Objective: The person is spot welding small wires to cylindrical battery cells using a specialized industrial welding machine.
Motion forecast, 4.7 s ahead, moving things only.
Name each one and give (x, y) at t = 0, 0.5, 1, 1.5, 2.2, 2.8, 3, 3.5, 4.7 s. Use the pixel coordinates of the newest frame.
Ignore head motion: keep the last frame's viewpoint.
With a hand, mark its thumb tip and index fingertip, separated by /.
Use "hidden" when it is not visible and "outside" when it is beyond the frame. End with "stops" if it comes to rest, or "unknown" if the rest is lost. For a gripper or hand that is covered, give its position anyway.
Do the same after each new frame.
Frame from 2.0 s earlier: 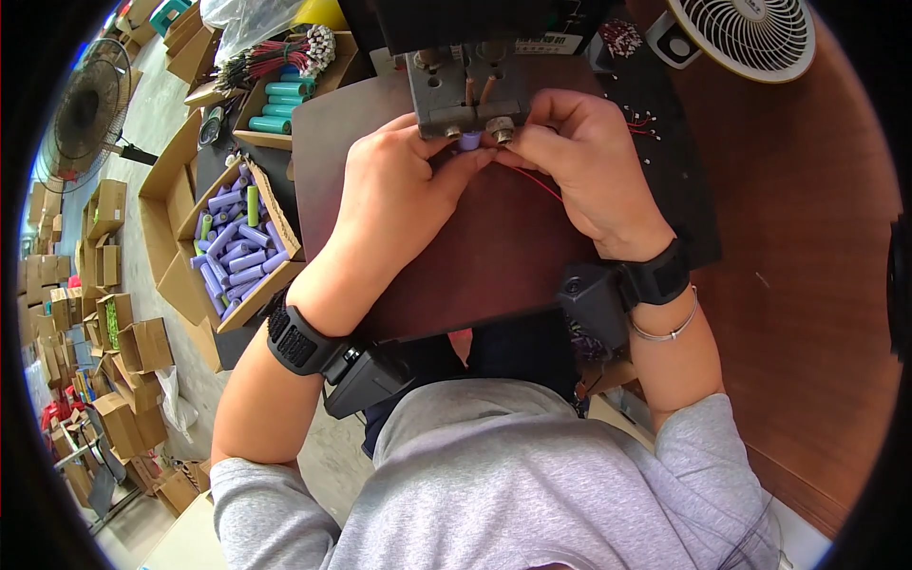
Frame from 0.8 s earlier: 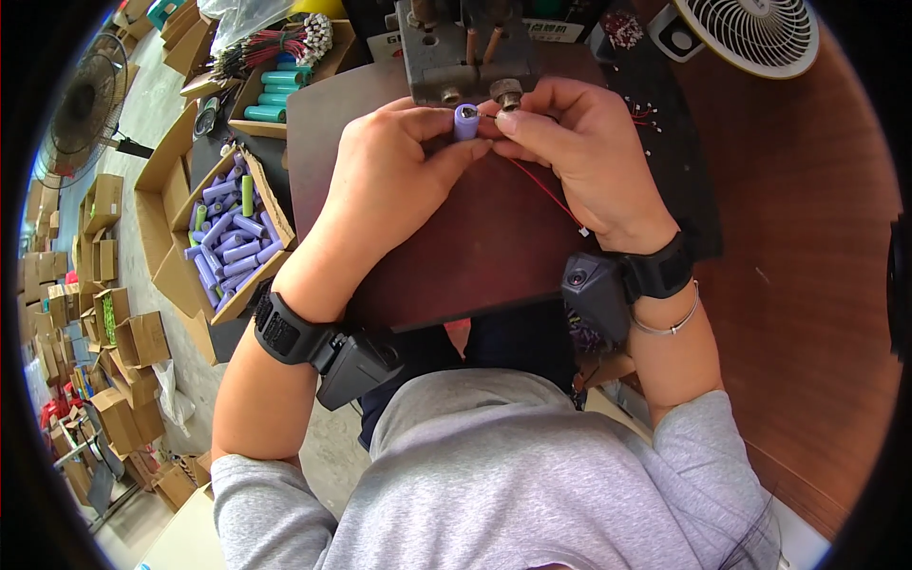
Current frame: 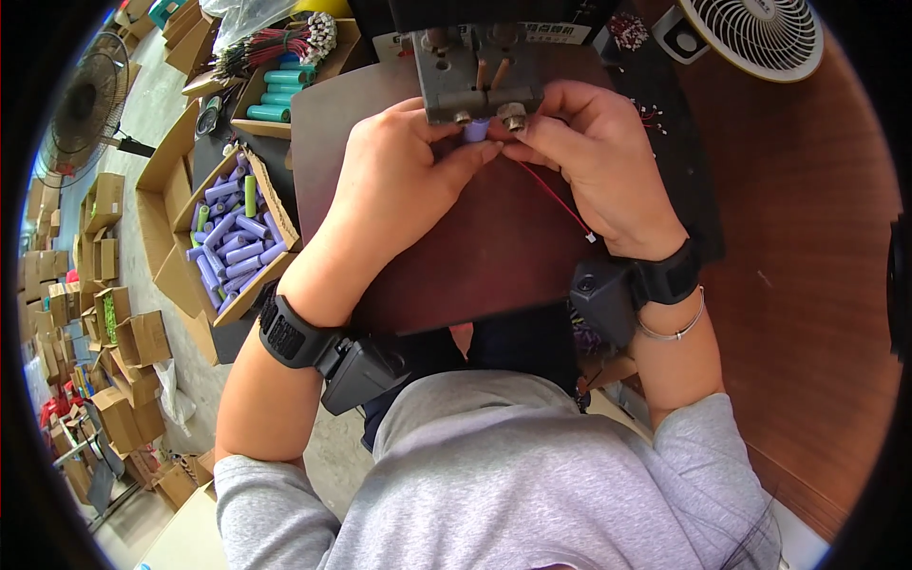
purple cylindrical battery cell: (476, 131) (463, 153) (439, 243) (468, 150) (473, 133) stops
red and black wire lead with white connector: (544, 184) (576, 132) (568, 193) (585, 217) (539, 114) (534, 118) (527, 115) (528, 119) hidden
left hand: (484, 150)/(472, 129) (483, 182)/(456, 169) (455, 235)/(446, 181) (480, 183)/(469, 159) (487, 156)/(460, 147) (491, 158)/(470, 144) (490, 156)/(468, 142) (486, 153)/(467, 138) (492, 157)/(461, 146)
right hand: (517, 121)/(510, 125) (588, 185)/(600, 167) (527, 274)/(540, 217) (593, 239)/(593, 228) (514, 121)/(511, 123) stops

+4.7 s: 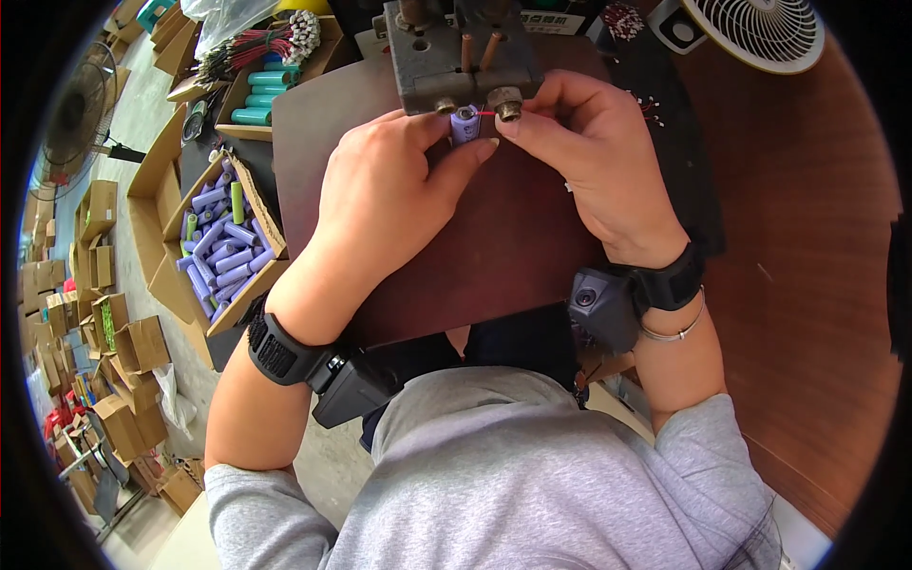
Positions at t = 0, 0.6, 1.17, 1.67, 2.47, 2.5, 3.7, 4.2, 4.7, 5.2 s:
purple cylindrical battery cell: (465, 125) (463, 127) (469, 121) (466, 118) (467, 127) (466, 128) (468, 129) (467, 125) (463, 124) (707, 288)
red and black wire lead with white connector: hidden (520, 108) (520, 106) (517, 107) (527, 114) (526, 115) (540, 114) (544, 111) (524, 112) (723, 294)
left hand: (482, 153)/(450, 143) (486, 152)/(451, 142) (489, 150)/(449, 142) (481, 146)/(454, 133) (485, 148)/(460, 131) (485, 148)/(460, 131) (483, 149)/(458, 135) (487, 149)/(464, 135) (479, 155)/(456, 136) (450, 175)/(449, 148)

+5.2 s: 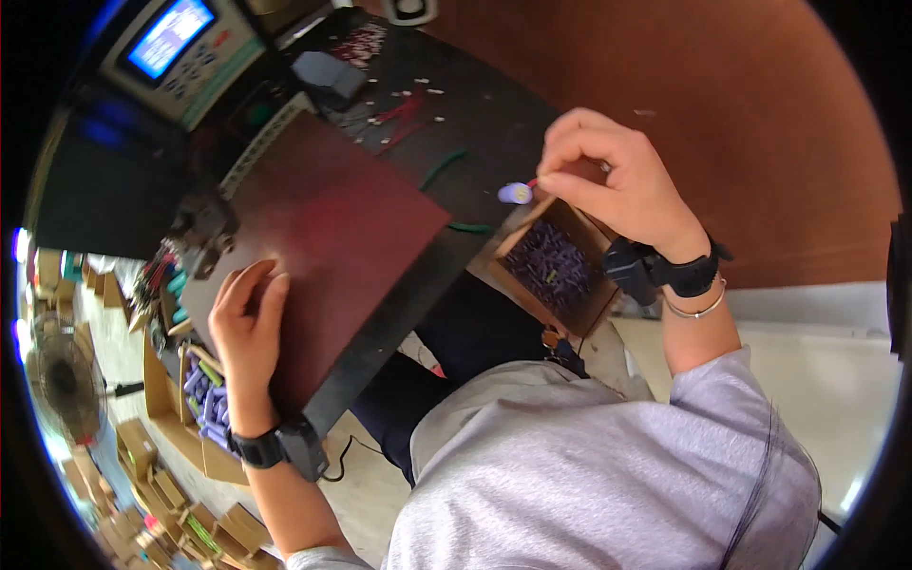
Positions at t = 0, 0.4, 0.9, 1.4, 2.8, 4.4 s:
purple cylindrical battery cell: hidden hidden hidden hidden (223, 367) (269, 254)
red and black wire lead with white connector: (402, 135) (402, 135) (401, 138) (341, 264) (293, 348) (251, 239)
left hand: (276, 281)/(268, 265) (276, 282)/(268, 267) (286, 283)/(275, 269) (286, 307)/(293, 300) (226, 384)/(215, 363) (276, 265)/(263, 254)
right hand: (546, 184)/(549, 178) (577, 203)/(576, 196) (427, 141)/(425, 130) (418, 238)/(424, 226) (352, 314)/(338, 310) (272, 235)/(282, 231)

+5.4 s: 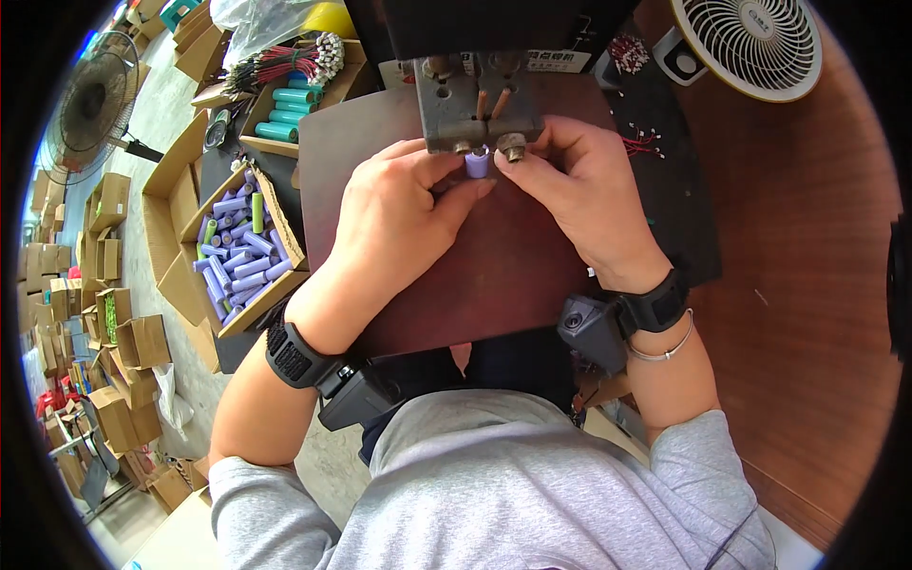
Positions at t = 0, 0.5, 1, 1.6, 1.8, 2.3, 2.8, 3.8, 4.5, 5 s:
purple cylindrical battery cell: (477, 162) (476, 164) (448, 193) (445, 189) (491, 191) (500, 184) stops
red and black wire lead with white connector: (524, 154) (523, 152) (540, 203) (495, 187) hidden hidden hidden hidden hidden hidden
left hand: (479, 188)/(473, 159) (479, 187)/(472, 163) (456, 226)/(439, 196) (459, 214)/(453, 199) (493, 226)/(478, 210) (502, 221)/(486, 202) (506, 218)/(490, 206) stops
right hand: (505, 159)/(507, 160) (503, 158)/(505, 159) (579, 225)/(588, 209) (520, 255)/(524, 195) (543, 241)/(553, 197) (527, 247)/(537, 213) stops

